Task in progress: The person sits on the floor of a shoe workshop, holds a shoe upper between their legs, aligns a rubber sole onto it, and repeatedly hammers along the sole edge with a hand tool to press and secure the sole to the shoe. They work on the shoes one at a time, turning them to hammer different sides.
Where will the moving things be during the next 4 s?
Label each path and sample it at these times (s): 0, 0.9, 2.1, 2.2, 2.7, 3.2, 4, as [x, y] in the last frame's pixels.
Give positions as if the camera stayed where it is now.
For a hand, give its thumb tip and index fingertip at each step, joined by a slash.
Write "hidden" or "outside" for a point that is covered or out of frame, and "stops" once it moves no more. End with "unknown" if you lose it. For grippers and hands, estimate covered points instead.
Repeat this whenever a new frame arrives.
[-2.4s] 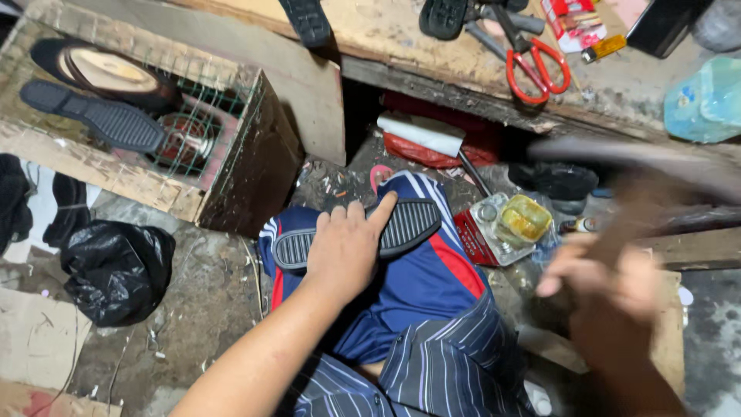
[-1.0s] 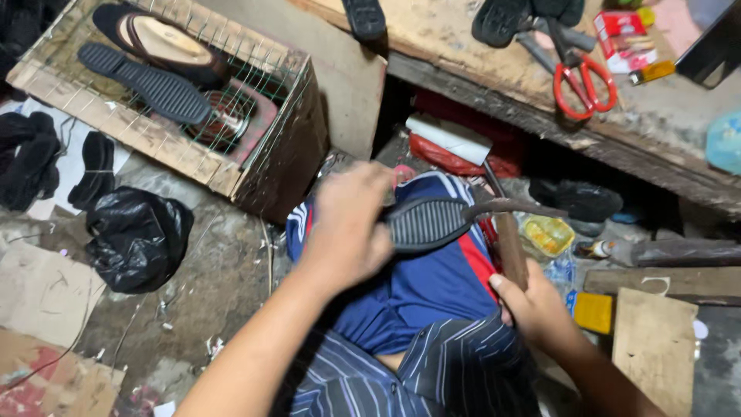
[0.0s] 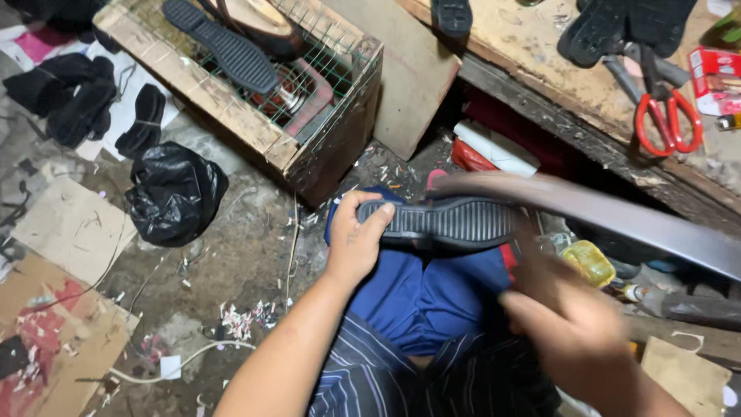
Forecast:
black shoe with brown strap on a wooden last: [438, 224] [437, 224] [441, 223] [441, 226] [401, 273] stops
cobbler's hammer with long metal head and wooden handle: [550, 208] [525, 180] [561, 229] [650, 254] [502, 256] [462, 226] [426, 207]
left hand: [388, 209]/[379, 201] [398, 252]/[387, 206] [394, 254]/[393, 201] [391, 254]/[390, 207] [387, 229]/[393, 208] [393, 232]/[394, 212] [397, 225]/[400, 203]
right hand: [505, 293]/[504, 275] [528, 296]/[527, 299] [519, 305]/[522, 292] [542, 315]/[539, 291] [470, 282]/[470, 286] [436, 261]/[452, 257] [410, 237]/[434, 229]

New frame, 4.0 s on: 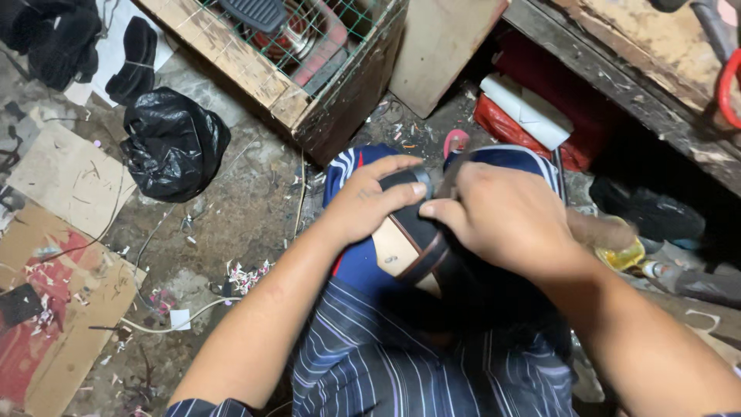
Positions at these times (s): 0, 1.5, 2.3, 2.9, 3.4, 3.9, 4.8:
black shoe with brown strap on a wooden last: [419, 243] [422, 257] [425, 223] [421, 222] [417, 248] stops
cobbler's hammer with long metal head and wooden handle: [454, 176] [524, 328] [551, 311] [509, 256] [529, 291] [472, 228] [472, 247]
left hand: [418, 195]/[422, 169] [403, 199]/[410, 176] [384, 173]/[387, 150] [385, 172]/[388, 150] [392, 176]/[410, 169] [393, 170]/[414, 167] [398, 180]/[414, 173]
right hand: [433, 211]/[460, 201] [496, 315]/[493, 283] [518, 302]/[528, 269] [488, 258]/[482, 223] [499, 292]/[504, 252] [438, 227]/[442, 199] [440, 234]/[439, 198]

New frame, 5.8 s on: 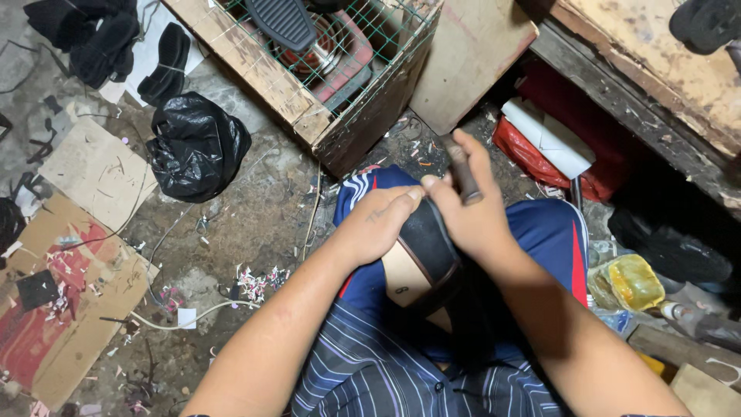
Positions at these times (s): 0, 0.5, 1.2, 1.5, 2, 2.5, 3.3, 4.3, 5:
black shoe with brown strap on a wooden last: [431, 269] [432, 268] [455, 256] [455, 245] [461, 278] [435, 248] [438, 289] [462, 325] [457, 311]
cobbler's hammer with long metal head and wooden handle: [463, 171] [456, 158] [638, 349] [621, 336] [603, 379] [581, 296] [525, 293] [521, 258] [595, 395]
left hand: [413, 196]/[423, 210] [416, 186]/[427, 203] [459, 313]/[478, 213] [458, 300]/[473, 208] [460, 323]/[485, 243] [455, 291]/[467, 195] [458, 318]/[445, 232] [475, 368]/[470, 270] [447, 338]/[485, 268]
right hand: [433, 183]/[462, 136] [419, 182]/[451, 131] [554, 346]/[574, 305] [539, 325]/[553, 264] [527, 345]/[520, 290] [507, 289]/[509, 227] [471, 280]/[500, 206] [479, 264]/[480, 226] [522, 380]/[525, 338]

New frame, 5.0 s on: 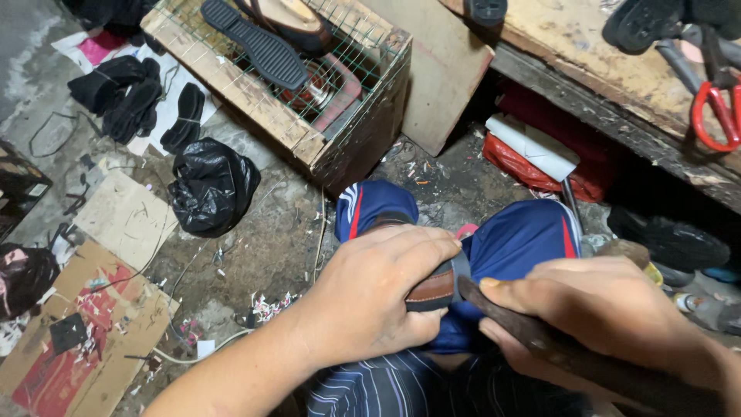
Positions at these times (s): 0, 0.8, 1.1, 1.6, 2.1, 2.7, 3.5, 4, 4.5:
black shoe with brown strap on a wooden last: [435, 286] [426, 263] [415, 281] [447, 235] [449, 230] [409, 225] [375, 223] stops
cobbler's hammer with long metal head and wooden handle: [562, 347] [549, 338] [518, 316] [557, 347] [531, 346] [533, 336] [466, 291] [475, 312] [483, 284]
left hand: [431, 313]/[453, 245] [440, 299]/[438, 223] [340, 248]/[355, 246] [435, 225]/[461, 222] [436, 225]/[455, 219] [396, 253]/[420, 219] [369, 247]/[385, 220] [372, 247]/[387, 218] [365, 243]/[382, 217]
right hand: [501, 345]/[497, 305] [470, 324]/[483, 280] [458, 327]/[474, 267] [512, 339]/[524, 291] [497, 318]/[499, 294] [487, 327]/[490, 296] [432, 284]/[434, 254] [439, 295]/[441, 265] [449, 286]/[456, 250]

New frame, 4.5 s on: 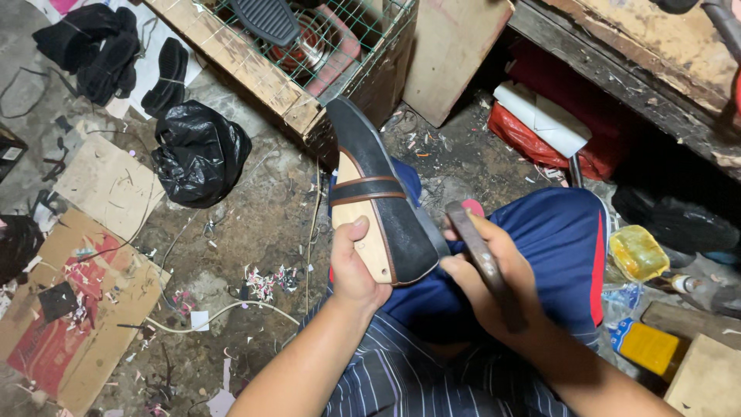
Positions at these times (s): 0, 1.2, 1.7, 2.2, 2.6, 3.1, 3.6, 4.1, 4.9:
black shoe with brown strap on a wooden last: [375, 195] [366, 189] [371, 198] [347, 214] [344, 217] [359, 207] [367, 207] [371, 198] [378, 195]
cobbler's hammer with long metal head and wooden handle: [486, 266] [494, 231] [463, 228] [433, 229] [433, 232] [475, 271] [457, 260] [485, 293] [451, 294]
left hand: [362, 220]/[381, 192] [353, 214]/[369, 185] [370, 238]/[373, 195] [325, 150]/[321, 152] [318, 155]/[302, 155] [344, 141]/[289, 127] [364, 141]/[302, 121] [376, 133]/[327, 102] [386, 132]/[332, 83]
right hand: [450, 268]/[459, 230] [458, 225]/[460, 205] [433, 235]/[432, 212] [404, 238]/[404, 210] [402, 236]/[409, 217] [440, 270]/[450, 253] [416, 252]/[428, 239] [447, 296]/[454, 280] [427, 276]/[434, 263]

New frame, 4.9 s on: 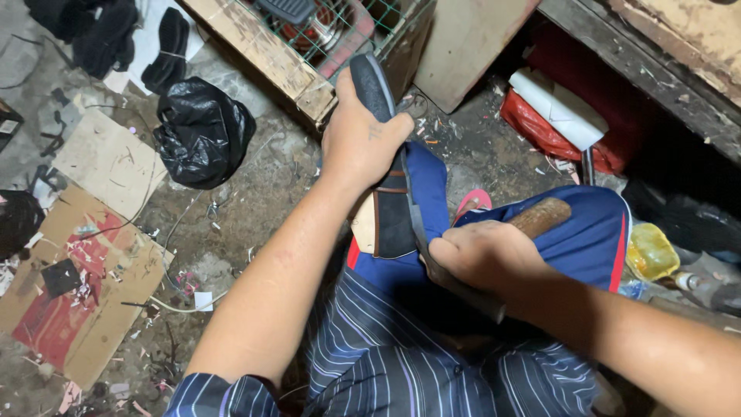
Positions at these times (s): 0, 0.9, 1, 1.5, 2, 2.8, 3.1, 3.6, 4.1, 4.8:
black shoe with brown strap on a wooden last: [391, 185] [380, 191] [378, 196] [388, 207] [402, 214] [394, 212] [382, 211] [365, 211] [367, 241] [396, 254]
cobbler's hammer with long metal head and wooden handle: [463, 290] [490, 262] [483, 237] [486, 217] [489, 198] [470, 267] [509, 305] [458, 234] [484, 283] [479, 219]
left hand: [403, 120]/[348, 65] [394, 120]/[329, 74] [386, 134]/[334, 98] [395, 143]/[337, 100] [411, 159]/[355, 102] [387, 140]/[325, 102] [368, 139]/[318, 110] [329, 140]/[313, 137] [354, 155]/[324, 146] [402, 177]/[380, 157]
right hand: [439, 270]/[447, 257] [441, 265]/[449, 247] [442, 254]/[458, 221] [441, 215]/[450, 214] [442, 232]/[463, 238] [431, 256]/[452, 259] [465, 289]/[483, 284] [424, 243]/[431, 213] [446, 285]/[447, 275] [436, 248]/[464, 258]

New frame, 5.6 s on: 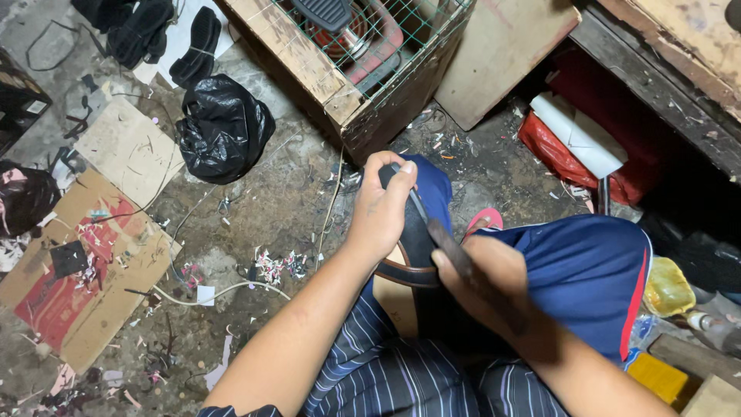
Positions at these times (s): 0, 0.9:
black shoe with brown strap on a wooden last: [411, 261] [433, 265]
cobbler's hammer with long metal head and wooden handle: [472, 273] [487, 240]
left hand: [410, 168]/[404, 165] [401, 163]/[424, 173]
right hand: [438, 259]/[460, 269] [438, 223]/[455, 231]

